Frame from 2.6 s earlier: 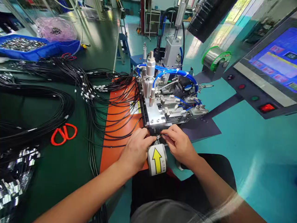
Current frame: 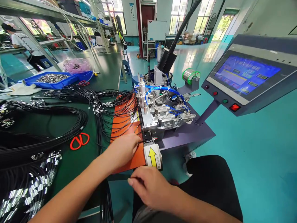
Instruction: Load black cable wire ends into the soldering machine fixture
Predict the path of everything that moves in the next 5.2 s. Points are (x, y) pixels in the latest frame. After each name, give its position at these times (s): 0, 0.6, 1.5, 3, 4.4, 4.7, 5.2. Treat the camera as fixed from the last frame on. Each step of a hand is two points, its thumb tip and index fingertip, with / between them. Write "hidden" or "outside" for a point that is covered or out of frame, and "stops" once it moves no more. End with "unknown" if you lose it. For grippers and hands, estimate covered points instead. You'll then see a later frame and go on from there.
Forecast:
black cable with stripped wire ends: hidden (101, 156) (120, 143) (121, 145) (120, 149) (120, 148) (115, 150)
left hand: (137, 142)/(140, 145) (107, 120)/(110, 124) (155, 142)/(156, 144) (155, 142)/(153, 146) (156, 143)/(154, 147) (155, 142)/(154, 147) (146, 143)/(151, 140)
right hand: (131, 182)/(131, 187) (105, 191)/(108, 196) (161, 143)/(161, 137) (163, 139)/(163, 139) (161, 135)/(161, 141) (161, 135)/(161, 140) (158, 136)/(158, 141)

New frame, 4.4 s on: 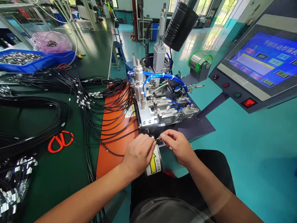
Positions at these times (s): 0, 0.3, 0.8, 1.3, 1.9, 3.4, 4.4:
black cable with stripped wire ends: (112, 153) (112, 152) (105, 155) stops
left hand: (155, 144)/(154, 148) (155, 144)/(153, 148) (143, 144)/(150, 140) (141, 143)/(147, 140) (142, 142)/(147, 139) (142, 143)/(148, 140) (142, 143)/(145, 141)
right hand: (161, 135)/(161, 141) (162, 134)/(161, 140) (158, 135)/(157, 141) (156, 134)/(155, 139) (156, 134)/(155, 139) (157, 137)/(156, 141) (157, 133)/(156, 138)

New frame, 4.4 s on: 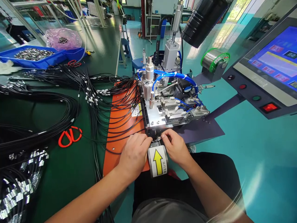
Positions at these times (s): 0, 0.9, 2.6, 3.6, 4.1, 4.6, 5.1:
black cable with stripped wire ends: (112, 152) (122, 145) stops
black cable with stripped wire ends: hidden hidden (94, 139) (111, 145) stops
left hand: (148, 143)/(152, 141) (161, 167)/(168, 162) (155, 150)/(164, 140) (162, 147)/(162, 148) stops

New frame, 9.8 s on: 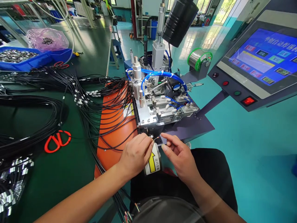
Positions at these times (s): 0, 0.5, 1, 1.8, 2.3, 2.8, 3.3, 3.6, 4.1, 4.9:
right hand: (163, 146)/(161, 135) (164, 149)/(163, 133) (164, 152)/(164, 134) (169, 140)/(167, 134) (166, 139)/(163, 140) (163, 135)/(161, 138) (163, 138)/(161, 140) (162, 138)/(160, 140) (162, 139)/(161, 141) (163, 142)/(162, 144)

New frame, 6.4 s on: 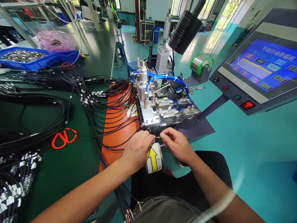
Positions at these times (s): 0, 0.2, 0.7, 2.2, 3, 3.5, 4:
left hand: (150, 142)/(152, 145) (150, 142)/(152, 144) (145, 142)/(152, 139) stops

